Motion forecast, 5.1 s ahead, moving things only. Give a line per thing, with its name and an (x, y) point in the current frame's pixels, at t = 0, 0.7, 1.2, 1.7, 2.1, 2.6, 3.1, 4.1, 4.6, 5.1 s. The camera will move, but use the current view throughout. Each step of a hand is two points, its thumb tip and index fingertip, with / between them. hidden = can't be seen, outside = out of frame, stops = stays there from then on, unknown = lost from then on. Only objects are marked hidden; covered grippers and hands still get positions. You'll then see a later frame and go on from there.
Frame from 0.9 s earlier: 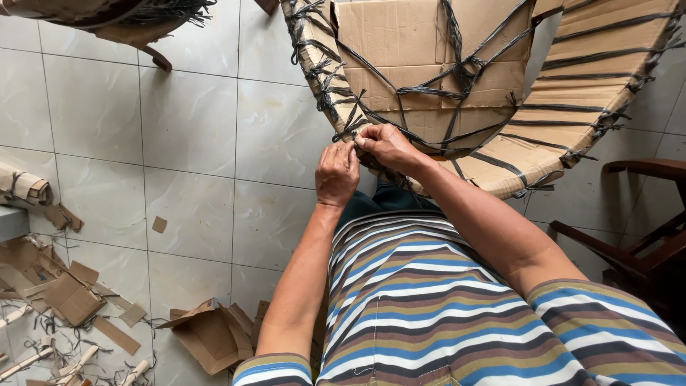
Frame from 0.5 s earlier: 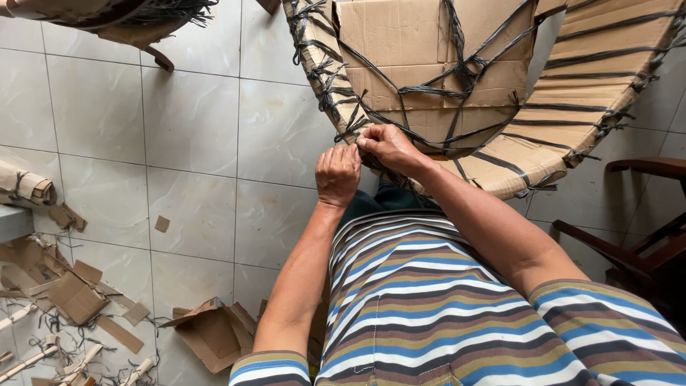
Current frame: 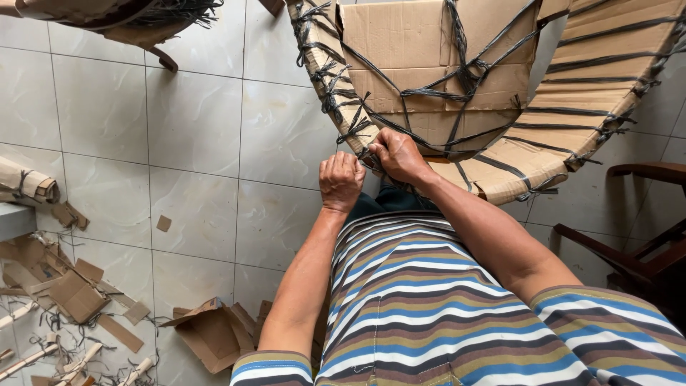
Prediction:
black plastic twine strand: hidden hidden hidden hidden hidden hidden hidden (530, 39) (462, 71) (450, 104)
left hand: (354, 159)/(353, 166) (357, 143)/(356, 145) (364, 151)/(363, 144) (362, 154)/(361, 153) (352, 138)/(345, 128) (344, 107)/(310, 78) (346, 105)/(313, 74) (373, 110)/(345, 66) (435, 126)/(440, 129) (418, 141)/(423, 143)
right hand: (371, 146)/(375, 149) (369, 146)/(371, 147) (369, 143)/(372, 145) (375, 139)/(378, 146) (410, 148)/(406, 152) (429, 155)/(427, 154) (407, 153)/(408, 147) (528, 85)/(509, 56) (477, 116)/(460, 90) (461, 117)/(465, 100)

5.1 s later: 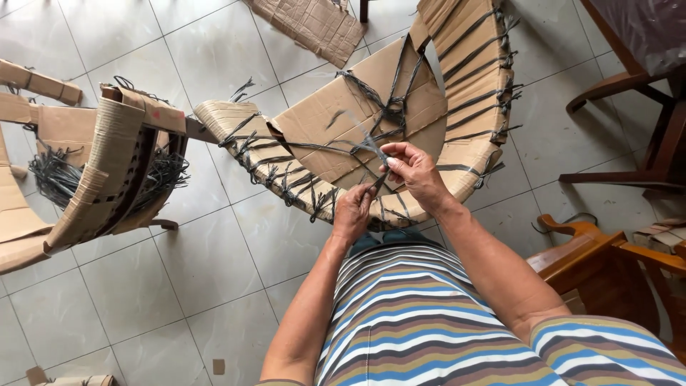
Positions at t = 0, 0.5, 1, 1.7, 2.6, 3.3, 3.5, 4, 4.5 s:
black plastic twine strand: (375, 152) (354, 175) (337, 196) (352, 188) (409, 199) (425, 204) (477, 202) (482, 179) (485, 164)
left hand: (371, 189)/(377, 188) (333, 178)/(348, 175) (286, 173)/(300, 175) (248, 180)/(259, 182) (261, 176)/(273, 181) (357, 181)/(357, 178) (431, 185)/(431, 186) (458, 157)/(458, 165) (426, 138)/(433, 136)
right hand: (385, 159)/(381, 146) (394, 165)/(394, 142) (363, 208)/(357, 195) (417, 173)/(417, 189) (553, 200)/(538, 205) (508, 185)/(520, 165) (425, 217)/(434, 182) (494, 182)/(489, 184) (521, 172)/(516, 174)

